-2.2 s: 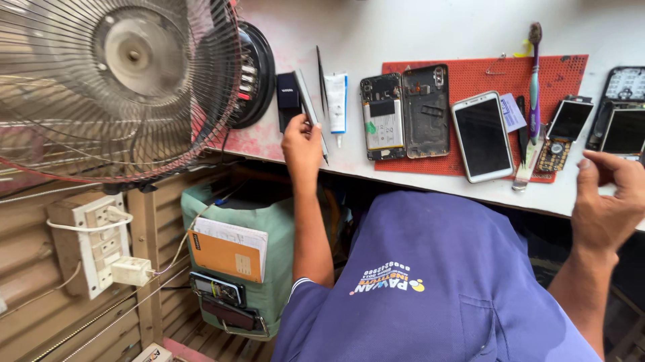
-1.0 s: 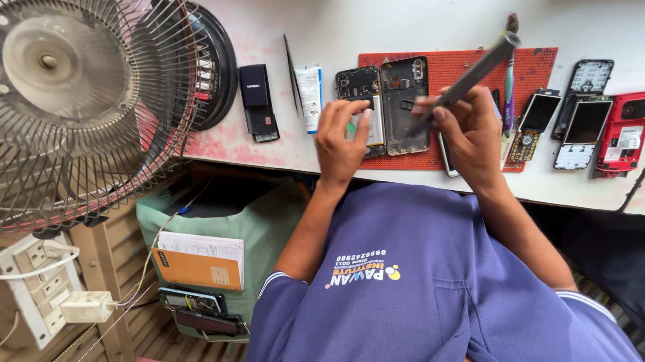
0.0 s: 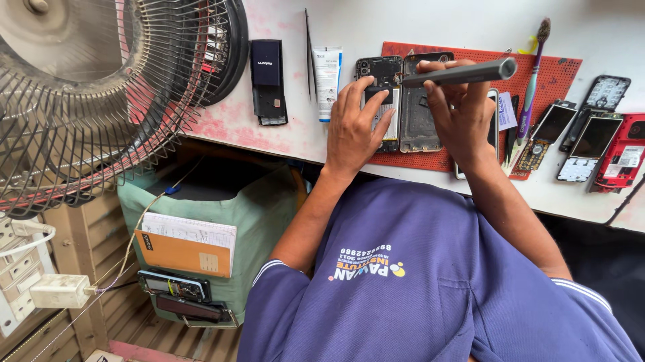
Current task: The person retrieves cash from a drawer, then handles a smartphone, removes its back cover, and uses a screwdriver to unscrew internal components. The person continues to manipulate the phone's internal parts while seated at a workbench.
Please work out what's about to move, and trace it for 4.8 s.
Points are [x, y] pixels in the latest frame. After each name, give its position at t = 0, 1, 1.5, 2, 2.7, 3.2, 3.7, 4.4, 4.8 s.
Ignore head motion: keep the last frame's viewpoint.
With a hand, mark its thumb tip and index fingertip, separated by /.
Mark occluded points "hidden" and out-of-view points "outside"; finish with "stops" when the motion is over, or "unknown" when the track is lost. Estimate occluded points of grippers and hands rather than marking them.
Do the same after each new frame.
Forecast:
grey pen-shaped electric screwdriver: [457, 74] [440, 83] [446, 81] [454, 80] [518, 113] [514, 117] [514, 120] [509, 123] [508, 128]
left hand: [392, 112]/[383, 91] [392, 79]/[395, 69] [398, 87]/[393, 82] [401, 86]/[396, 82] [394, 84]/[387, 79] [403, 86]/[396, 86] [398, 83]/[392, 75] [389, 79]/[392, 77] [387, 76]/[392, 71]
right hand: [428, 83]/[450, 69] [417, 88]/[434, 75] [421, 86]/[439, 74] [428, 85]/[445, 73] [483, 112]/[509, 107] [478, 116]/[502, 110] [479, 118]/[502, 114] [476, 121]/[498, 116] [475, 127]/[500, 119]

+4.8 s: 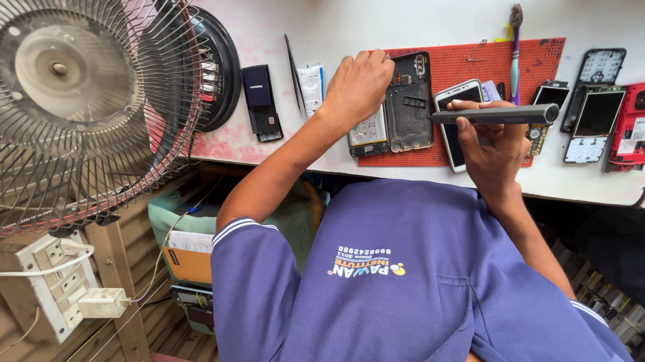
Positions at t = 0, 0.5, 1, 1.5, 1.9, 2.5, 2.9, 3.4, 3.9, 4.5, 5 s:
grey pen-shaped electric screwdriver: [494, 116] [492, 118] [491, 117] [494, 121] [494, 123] [488, 115] [485, 109] [490, 117] [501, 125] [512, 132] [507, 131]
left hand: [375, 82]/[378, 77] [373, 84]/[373, 81] [374, 79]/[377, 77] [370, 79]/[374, 75] [370, 89]/[376, 78] [347, 105]/[346, 96] [374, 85]/[371, 79] [371, 82]/[375, 73] [370, 81]/[368, 79] [373, 77]/[372, 75] [383, 77]/[379, 75]
right hand: [461, 119]/[483, 108] [460, 120]/[480, 107] [458, 120]/[481, 111] [461, 123]/[485, 113] [462, 126]/[486, 115] [456, 121]/[478, 110] [454, 120]/[475, 108] [461, 125]/[483, 115] [470, 134]/[494, 122] [480, 138]/[503, 129] [476, 140]/[499, 129]

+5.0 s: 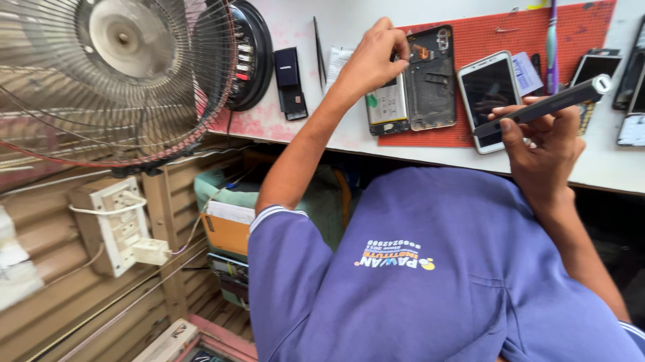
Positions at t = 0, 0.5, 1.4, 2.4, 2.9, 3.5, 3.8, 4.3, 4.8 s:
grey pen-shaped electric screwdriver: [540, 108] [504, 71] [418, 37] [407, 41] [409, 38] [410, 37] [430, 14] [463, 6] [428, 15]
left hand: [407, 57]/[404, 55] [370, 115]/[365, 110] [374, 121]/[368, 112] [383, 95]/[375, 87] [396, 78]/[387, 68] [394, 75]/[386, 66] [399, 71]/[386, 62] [435, 85]/[432, 71] [396, 82]/[389, 69]
right hand: [505, 119]/[531, 105] [467, 85]/[488, 66] [401, 53]/[412, 33] [396, 55]/[402, 36] [397, 55]/[406, 35] [394, 52]/[405, 33] [433, 24]/outside [449, 21]/outside [428, 18]/outside

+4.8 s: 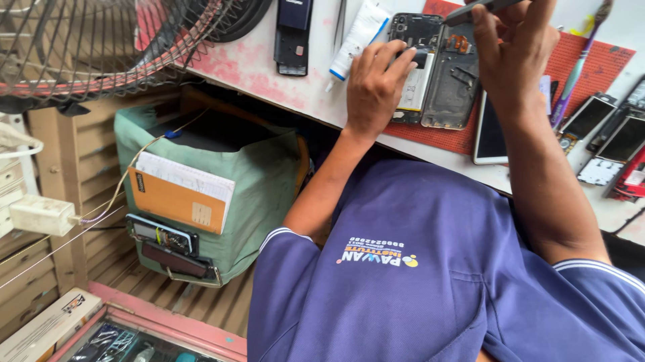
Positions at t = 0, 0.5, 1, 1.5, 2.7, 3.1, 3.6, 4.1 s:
grey pen-shaped electric screwdriver: [484, 6] [482, 6] [481, 7] [483, 7] [500, 0] [549, 10] outside outside
left hand: [414, 67]/[412, 50] [415, 60]/[415, 48] [419, 64]/[415, 48] [420, 63]/[417, 50] [447, 16]/[441, 14] [451, 80]/[452, 70] [411, 72]/[409, 60] [389, 60]/[387, 50]
right hand: [480, 8]/outside [478, 10]/outside [461, 16]/[491, 2] [469, 15]/outside [472, 13]/outside [494, 18]/[531, 2] [472, 3]/outside [457, 9]/outside

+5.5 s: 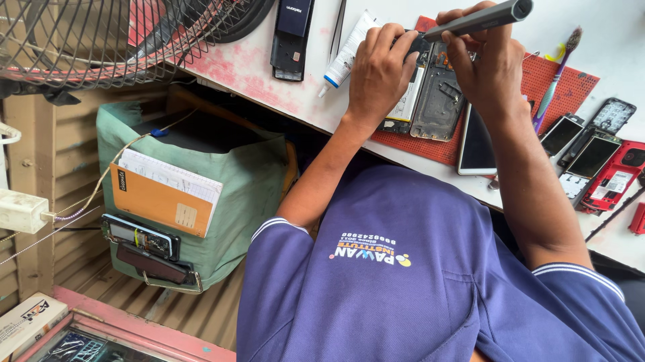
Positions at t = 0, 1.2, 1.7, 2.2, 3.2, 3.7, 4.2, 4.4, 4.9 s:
grey pen-shaped electric screwdriver: [476, 21] [521, 29] [458, 14] [445, 13] [448, 14] [445, 17] [553, 50] [527, 25] [452, 4]
left hand: [418, 53]/[415, 31] [435, 105]/[440, 91] [411, 82]/[409, 69] [412, 79]/[409, 67] [401, 50]/[397, 38] [410, 45]/[408, 24] [434, 90]/[437, 77] [422, 99]/[429, 85] [413, 90]/[411, 72]
right hand: [451, 32]/[470, 17] [477, 41]/[506, 26] [437, 24]/[455, 8] [426, 29]/[439, 12] [428, 29]/[444, 12] [431, 28]/[451, 9] [500, 54]/[534, 39] [479, 37]/[512, 19] [425, 19]/outside

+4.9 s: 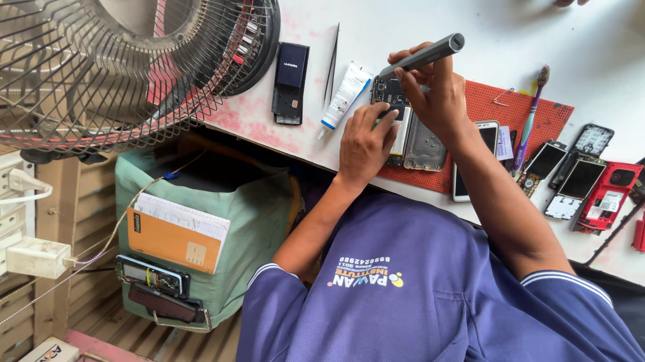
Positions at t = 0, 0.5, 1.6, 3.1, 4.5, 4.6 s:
grey pen-shaped electric screwdriver: [421, 57] [388, 64] [387, 56] [511, 136] [414, 85] [413, 86]
left hand: [397, 127]/[395, 112] [396, 125]/[392, 114] [339, 56]/[338, 41] [416, 126]/[418, 119] [387, 136]/[382, 118] [386, 135]/[381, 119]
right hand: [400, 70]/[415, 50] [379, 80]/[387, 60] [377, 74]/[389, 60] [482, 140]/[506, 128] [393, 97]/[410, 78] [393, 96]/[409, 76]

